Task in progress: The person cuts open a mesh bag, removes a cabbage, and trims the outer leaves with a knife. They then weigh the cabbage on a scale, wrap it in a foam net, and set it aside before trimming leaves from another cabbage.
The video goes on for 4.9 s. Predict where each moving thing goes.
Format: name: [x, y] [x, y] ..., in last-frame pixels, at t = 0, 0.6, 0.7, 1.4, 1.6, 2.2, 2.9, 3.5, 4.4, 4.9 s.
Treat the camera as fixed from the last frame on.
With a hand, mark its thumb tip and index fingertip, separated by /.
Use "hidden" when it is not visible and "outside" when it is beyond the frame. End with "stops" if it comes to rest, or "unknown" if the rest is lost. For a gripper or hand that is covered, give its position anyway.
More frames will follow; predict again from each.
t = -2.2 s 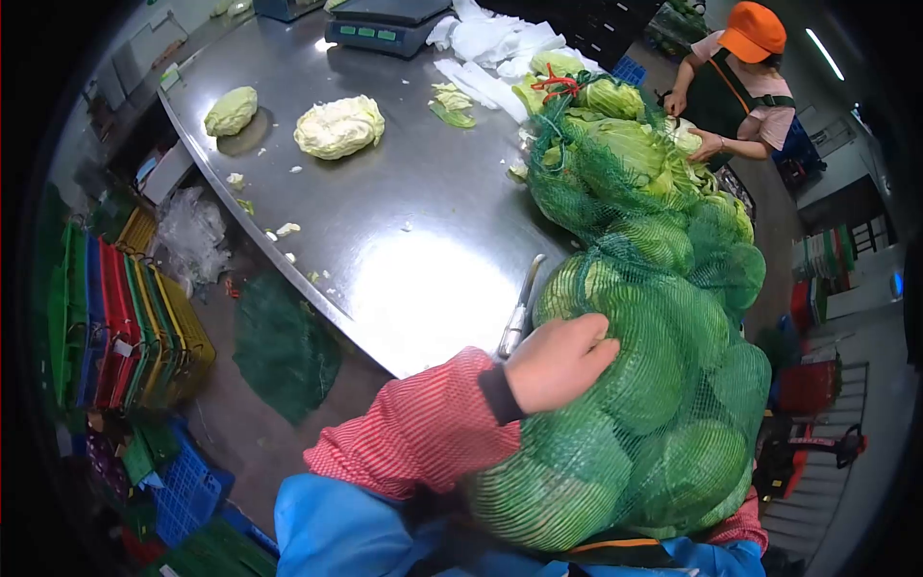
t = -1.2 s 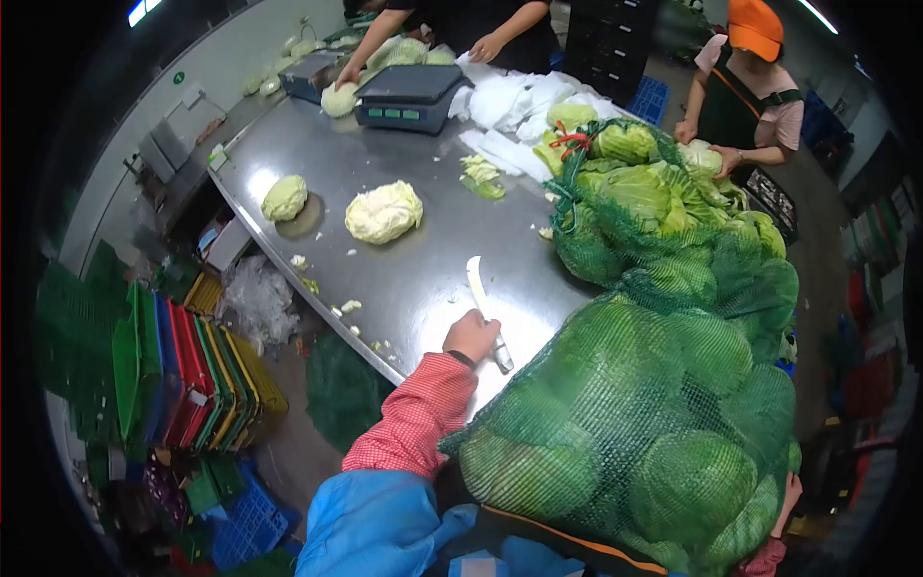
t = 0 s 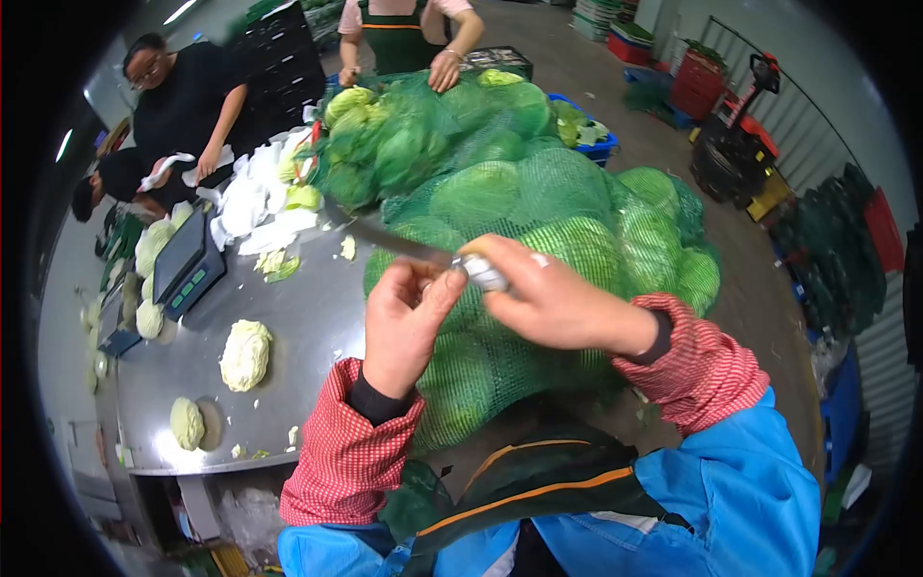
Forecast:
green mesh bag of cabbages: [541, 274] [508, 291] [494, 295] [474, 287] [474, 287] [529, 288] [535, 296] [579, 302] [675, 282] [644, 265]
curved knife: [425, 254] [620, 243] [607, 248] [424, 233] [493, 266] [518, 369] [660, 346] [691, 332] [707, 250] [728, 223]
pale trimmed cabbage: [245, 355] [245, 355] [245, 355] [232, 346] [201, 329] stops
large leafy green cabbage: [570, 260] [558, 286] [553, 288] [569, 280] stops
left hand: [459, 277]/[441, 268] [432, 362]/[393, 338] [389, 360]/[350, 345] [246, 341]/[238, 320] [245, 291]/[230, 268] [424, 275]/[410, 235] [448, 290]/[434, 233] [559, 307]/[599, 262] [653, 150]/[649, 161] [638, 187]/[629, 164]
right hand: [489, 295]/[472, 252] [621, 246]/[604, 239] [610, 254]/[598, 238] [443, 284]/[451, 267] [506, 303]/[523, 284] [566, 381]/[571, 380] [689, 354]/[699, 356] [713, 345]/[720, 348] [726, 258]/[730, 259] [733, 243]/[741, 247]

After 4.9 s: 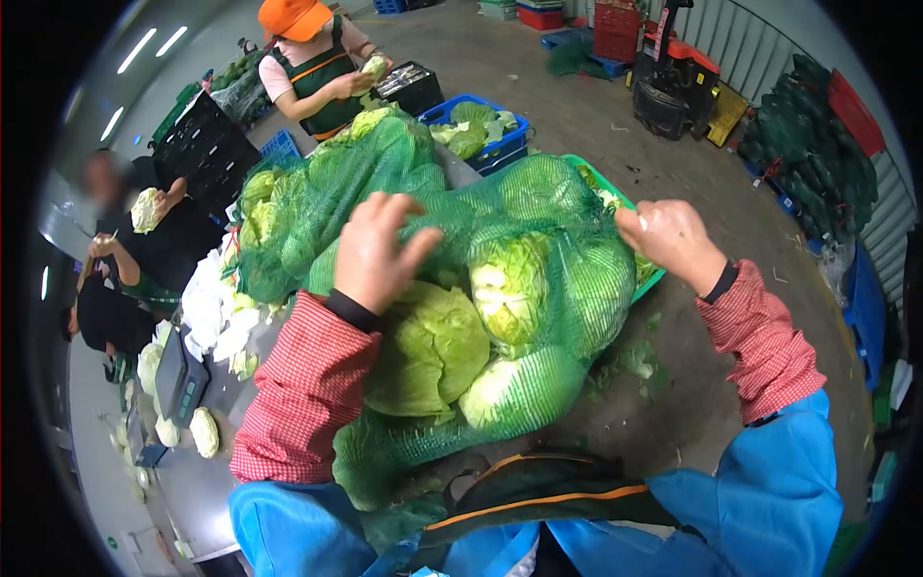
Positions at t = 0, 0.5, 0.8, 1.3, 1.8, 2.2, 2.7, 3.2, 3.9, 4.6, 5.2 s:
green mesh bag of cabbages: [476, 317] [489, 309] [475, 285] [462, 305] [404, 357] [393, 372] [353, 391] [372, 371] [417, 329] stops
curved knife: [606, 206] [524, 227] [613, 199] [627, 204] [412, 364] [380, 491] [311, 494] [321, 501] [450, 400] [370, 326] [250, 440]
large leafy green cabbage: [425, 346] [425, 346] [425, 346] [425, 346] [425, 346] [425, 346] [425, 346] [425, 346] [425, 346] [371, 371] [233, 435]
left hand: [433, 234]/[413, 213] [460, 187]/[467, 170] [392, 143]/[390, 134] [354, 216]/[368, 180] [321, 403]/[344, 390] [319, 414]/[317, 409] [240, 382]/[233, 373] [247, 341]/[243, 339] [253, 389]/[267, 354] [285, 374]/[354, 372] [194, 435]/[211, 420]
right hand: [628, 226]/[641, 227] [559, 229]/[574, 227] [632, 203]/[642, 204] [644, 222]/[649, 224] [428, 409]/[433, 411] [379, 504]/[384, 512] [303, 493]/[312, 503] [307, 480]/[311, 490] [424, 426]/[451, 409] [373, 372]/[382, 334] [253, 457]/[248, 441]

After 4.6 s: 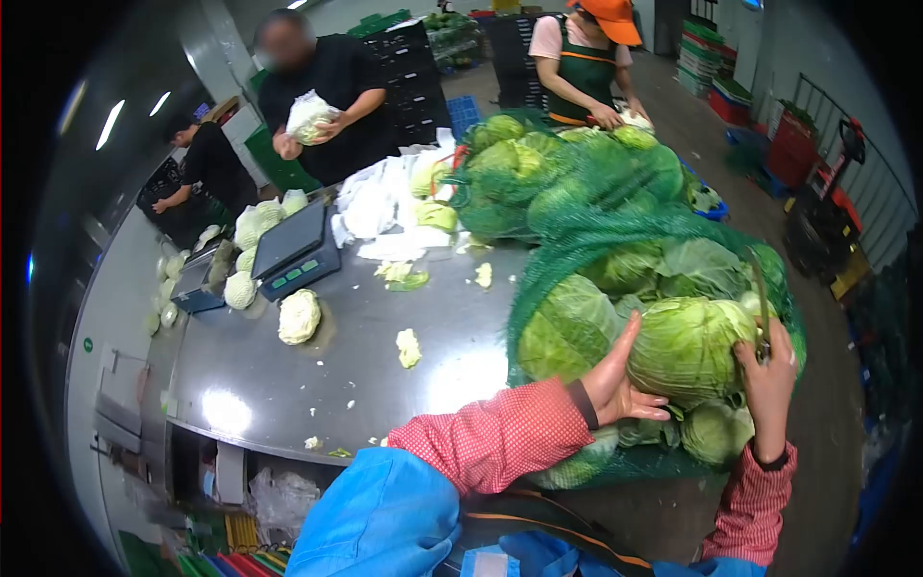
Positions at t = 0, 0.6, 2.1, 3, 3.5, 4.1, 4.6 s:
curved knife: [761, 310] [446, 360] hidden hidden hidden hidden hidden
large leafy green cabbage: [689, 348] [397, 343] [401, 340] [408, 329] [419, 341] [413, 347] [414, 347]
left hand: [633, 312]/[662, 343] [350, 316]/[367, 311] [405, 327]/[384, 298] [395, 295]/[389, 290] [409, 307]/[400, 299] [406, 318]/[396, 300] [405, 321]/[396, 302]
right hand: [741, 345]/[760, 320] [428, 380]/[438, 360] [440, 369]/[444, 359] [436, 357]/[442, 345] [438, 371]/[444, 357] [449, 379]/[443, 363] [453, 363]/[443, 372]

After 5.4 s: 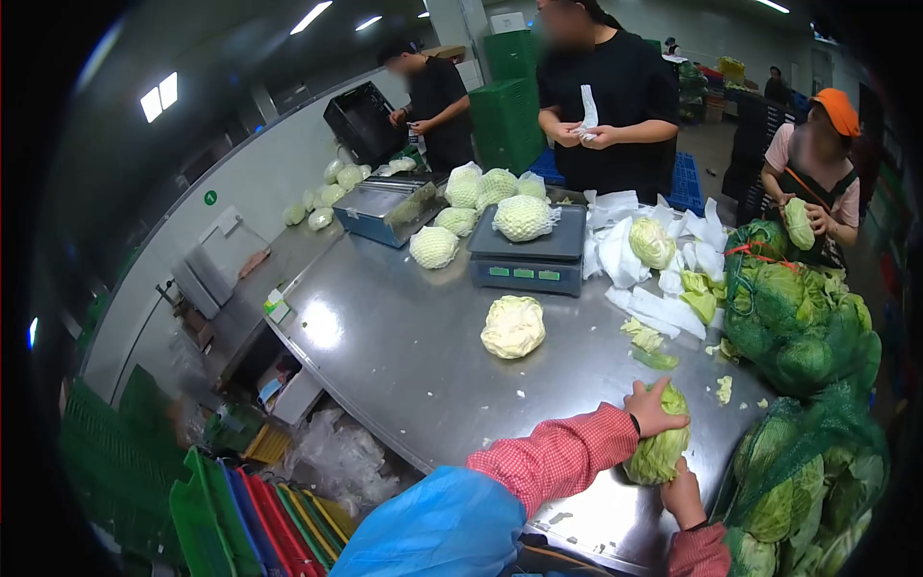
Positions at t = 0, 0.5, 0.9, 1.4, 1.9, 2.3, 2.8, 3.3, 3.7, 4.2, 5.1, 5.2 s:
curved knife: hidden hidden [701, 459] [692, 421] [702, 406] [689, 401] [689, 403] [674, 406] [687, 399] [703, 390] hidden hidden
large leafy green cabbage: [655, 433] [653, 424] [644, 417] [642, 423] [648, 422] [652, 428] [648, 438] [636, 437] [617, 444] [597, 455] stops
left hand: [682, 427]/[666, 378] [675, 402]/[653, 367] [660, 381]/[645, 363] [664, 397]/[646, 369] [669, 395]/[647, 367] [674, 402]/[651, 369] [657, 433]/[644, 383] [644, 436]/[624, 387] [611, 446]/[597, 398] [559, 312]/[563, 279] [583, 426]/[562, 412] [575, 429]/[551, 419]
right hand: [666, 481]/[673, 464] [667, 467]/[673, 457] [686, 485]/[695, 484] [673, 447]/[691, 432] [680, 433]/[703, 420] [675, 428]/[695, 420] [674, 439]/[681, 431] [661, 438]/[674, 424] [682, 421]/[682, 417] [682, 430]/[690, 421] [709, 415]/[713, 411] [712, 409]/[718, 405]

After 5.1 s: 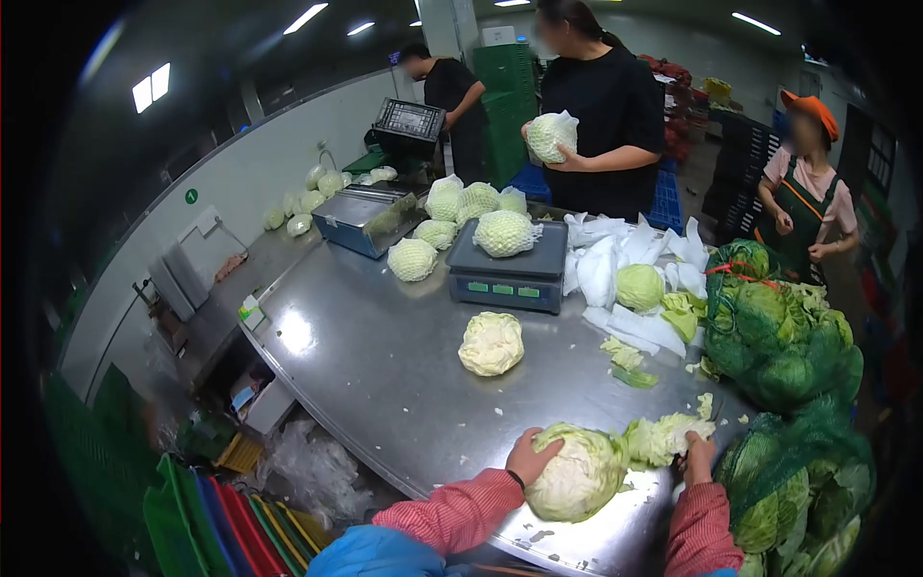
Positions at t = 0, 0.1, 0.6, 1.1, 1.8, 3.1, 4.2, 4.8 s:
curved knife: hidden hidden hidden [632, 437] hidden [651, 488] [643, 455] [679, 446]
large leafy green cabbage: [574, 472] [576, 470] [577, 465] [584, 476] [599, 503] [603, 492] [609, 474] [597, 483]
cut cabbage stem end with leaves: [668, 437] [672, 428] [720, 427] stops
left hand: [563, 445]/[542, 431] [555, 447]/[530, 438] [551, 456]/[524, 438] [583, 467]/[572, 431] [584, 493]/[572, 471] [598, 494]/[584, 469] [602, 472]/[582, 443] [581, 483]/[556, 470]
right hand: [691, 432]/[694, 428] [693, 426]/[699, 422] [667, 452]/[673, 444] [604, 467]/[635, 422] [668, 452]/[683, 448] [646, 501]/[633, 505] [643, 478]/[662, 466] [673, 447]/[681, 448]

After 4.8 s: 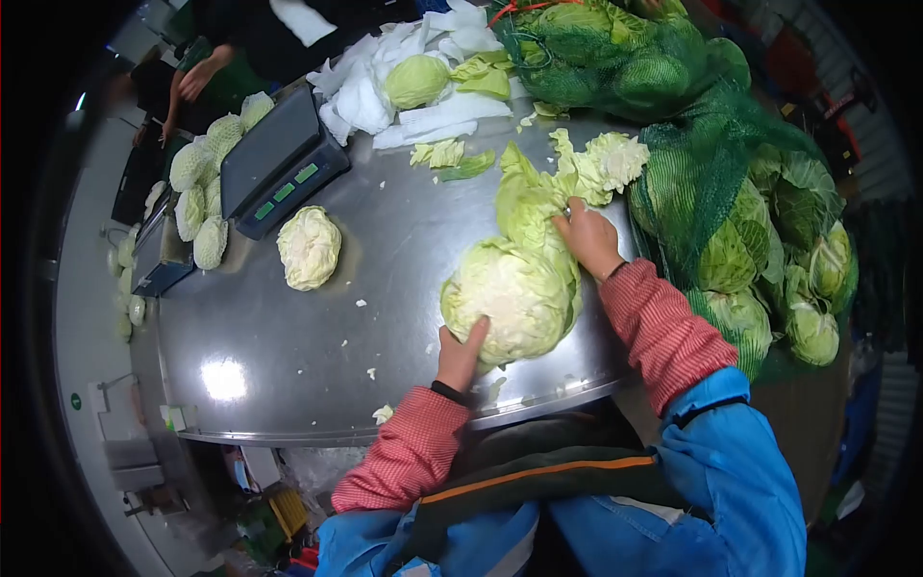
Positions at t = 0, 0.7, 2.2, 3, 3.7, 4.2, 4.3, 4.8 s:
curved knife: [565, 211] hidden [613, 271] [550, 177] [625, 268] [541, 259] [551, 243] [565, 267]
large leafy green cabbage: [508, 300] [529, 300] [518, 318] [517, 326] [529, 324] [525, 324] [528, 323] [536, 327]
left hand: [484, 318]/[455, 318] [518, 304]/[479, 285] [507, 329]/[457, 307] [496, 339]/[441, 284] [520, 327]/[472, 297] [519, 326]/[475, 294] [516, 329]/[474, 300] [540, 290]/[529, 269]
right hand: [559, 215]/[570, 211] [596, 314]/[606, 316] [615, 301]/[622, 306] [553, 216]/[564, 202] [623, 298]/[627, 303] [550, 265]/[555, 257] [556, 247]/[563, 244] [560, 306]/[578, 271]

